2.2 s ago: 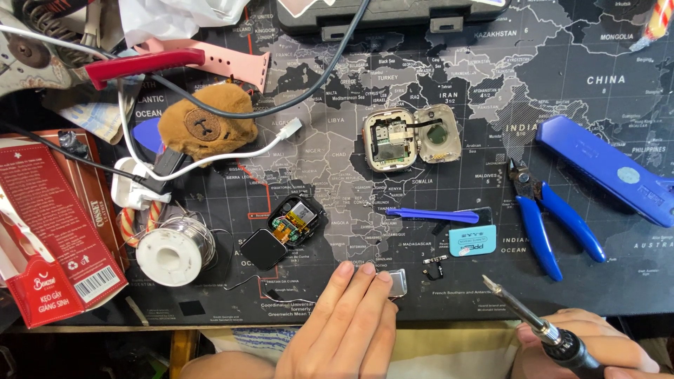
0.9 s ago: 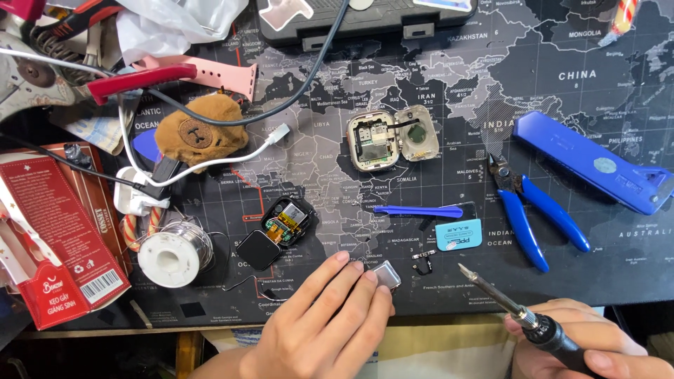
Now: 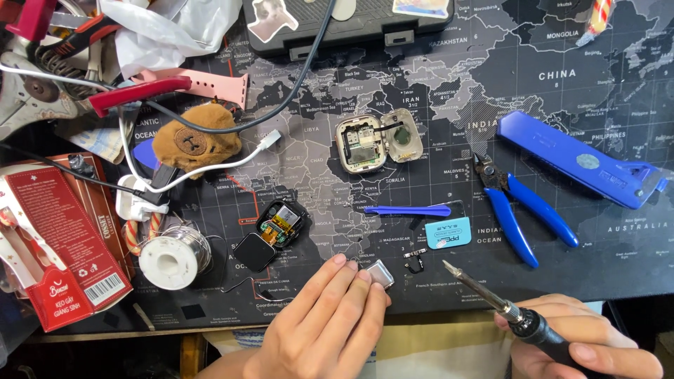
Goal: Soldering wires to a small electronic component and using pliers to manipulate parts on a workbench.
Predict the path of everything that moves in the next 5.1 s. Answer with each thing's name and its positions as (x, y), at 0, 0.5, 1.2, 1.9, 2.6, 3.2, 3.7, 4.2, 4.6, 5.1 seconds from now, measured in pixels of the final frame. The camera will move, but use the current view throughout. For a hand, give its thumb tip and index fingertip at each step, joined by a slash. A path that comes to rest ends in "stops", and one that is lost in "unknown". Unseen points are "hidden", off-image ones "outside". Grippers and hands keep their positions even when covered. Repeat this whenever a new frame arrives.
black-handled soldering iron: (526, 323) (523, 322) (540, 324) (559, 329) outside outside hidden hidden hidden hidden
small silver battery: (379, 275) (380, 278) (383, 284) (449, 362) hidden outside outside outside outside outside
short thin red wire: hidden hidden hidden hidden hidden outside outside outside (507, 377) outside
left hand: (386, 291)/(378, 290) (399, 311)/(386, 301) (406, 340)/(387, 294) (359, 298)/(376, 290) unknown
right hand: (573, 375)/(589, 347) (571, 370)/(587, 349) (567, 367)/(580, 331) (577, 362)/(584, 328) outside outside outside outside (495, 354)/outside (489, 372)/outside

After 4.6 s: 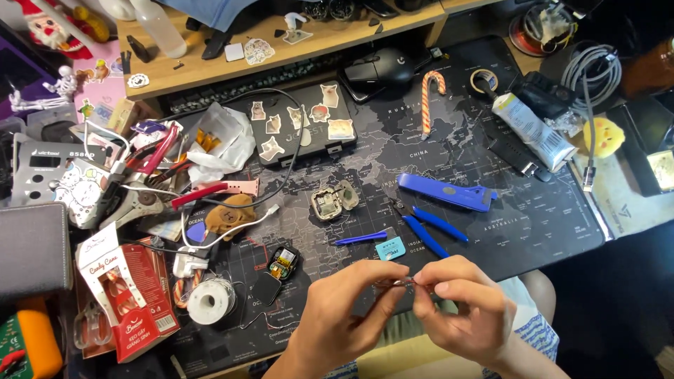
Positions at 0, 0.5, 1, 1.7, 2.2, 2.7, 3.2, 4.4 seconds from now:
small silver battery: (396, 282) (402, 287) (405, 289) (408, 291) (404, 295) (393, 289) (389, 288) (383, 273)
short thin red wire: (411, 280) (411, 287) (411, 289) (419, 292) (416, 297) (406, 293) hidden (418, 278)
left hand: (398, 291)/(402, 275) (404, 293)/(406, 287) (407, 298)/(410, 291) (409, 291)/(414, 287) (407, 294)/(409, 292) (401, 293)/(396, 291) (400, 290)/(394, 288) (389, 280)/(385, 270)
right hand: (416, 289)/(448, 292) (414, 298)/(446, 290) (414, 301)/(447, 285) (419, 300)/(436, 283) (417, 302)/(437, 285) (413, 303)/(418, 286) (410, 300)/(407, 287) (430, 270)/(432, 253)

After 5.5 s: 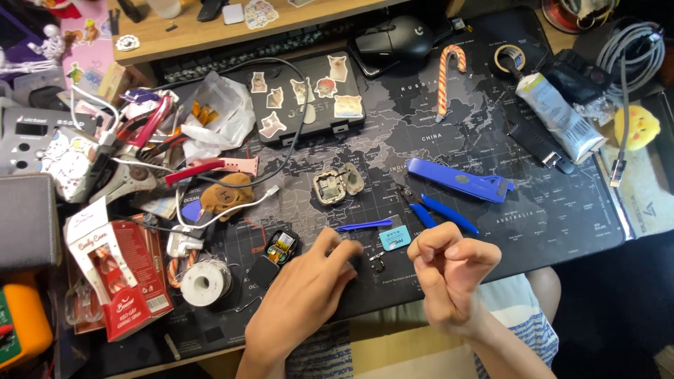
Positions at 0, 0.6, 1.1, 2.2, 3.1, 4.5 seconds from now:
short thin red wire: hidden (401, 294) (388, 287) hidden hidden hidden
red-handled wire stripper: (145, 176) (145, 176) (145, 176) (145, 176) (121, 133) (121, 81)
white USB cable: (193, 226) (193, 226) (193, 226) (193, 226) (164, 168) (176, 120)
left hand: (352, 273)/(350, 260) (394, 298)/(389, 293) (378, 306)/(378, 295) outside outside/(53, 349) (59, 328)/(97, 304)
right hand: (429, 260)/(454, 258) (408, 294)/(429, 310) (396, 288)/(398, 278) (128, 289)/(46, 229) (162, 77)/(142, 89) (174, 124)/(171, 133)

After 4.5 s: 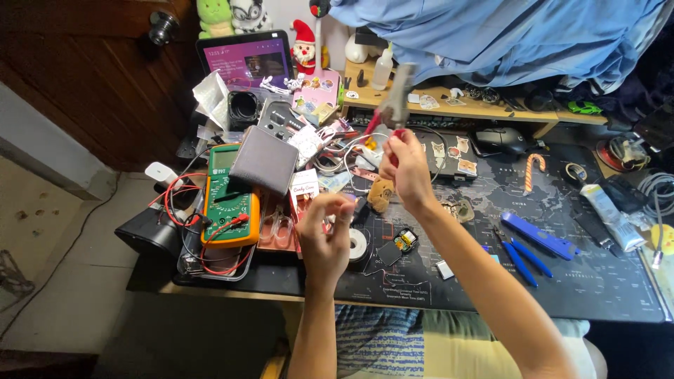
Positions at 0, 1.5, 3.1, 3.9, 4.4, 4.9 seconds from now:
red-handled wire stripper: (395, 107) (499, 252) (448, 292) hidden hidden (435, 286)
left hand: (350, 203)/(350, 207) (443, 251)/(446, 249) (449, 257)/(444, 258) (437, 233)/(431, 244) stops
right hand: (394, 137)/(388, 141) (483, 292)/(485, 282) (449, 335)/(427, 296) unknown

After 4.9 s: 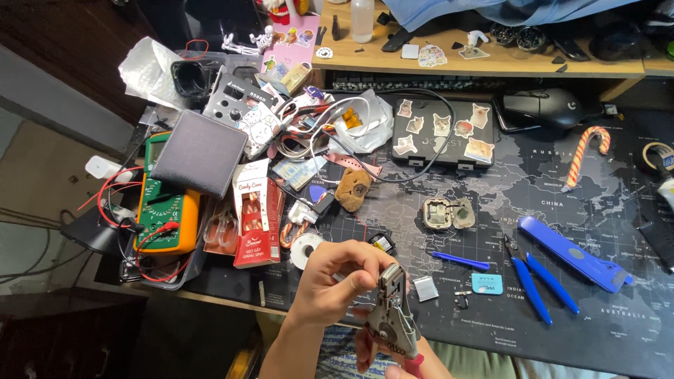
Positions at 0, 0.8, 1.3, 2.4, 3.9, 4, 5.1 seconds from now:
short thin red wire: hidden (380, 265) (380, 259) (388, 321) hidden hidden (383, 343)
red-handled wire stripper: (392, 321) (393, 296) (382, 299) (567, 223) stops
left hand: (372, 276)/(374, 282) (370, 255)/(372, 262) (355, 254)/(365, 255) (370, 318)/(377, 315) outside outside (378, 341)/(383, 336)
right hand: (389, 360)/(350, 309) (380, 317)/(358, 312) (377, 327)/(357, 306) (491, 266)/(505, 241) outside/(377, 377) outside/(376, 370) (401, 350)/(417, 321)

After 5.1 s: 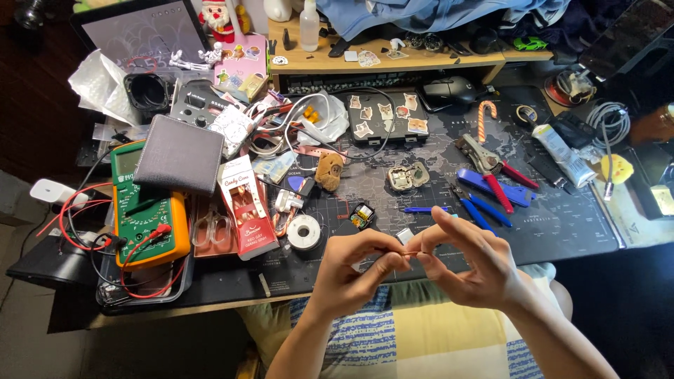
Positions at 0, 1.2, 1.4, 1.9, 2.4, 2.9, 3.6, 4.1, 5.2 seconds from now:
short thin red wire: (409, 254) (406, 255) (406, 256) (407, 257) (408, 250) (408, 250) (405, 249) (405, 248) (417, 242)
right hand: (422, 255)/(437, 212) (423, 255)/(423, 250) (421, 256)/(422, 251) (420, 260)/(420, 253) (414, 268)/(415, 258) (416, 270)/(417, 261) (414, 270)/(415, 261) (414, 268)/(414, 261) (426, 265)/(430, 253)

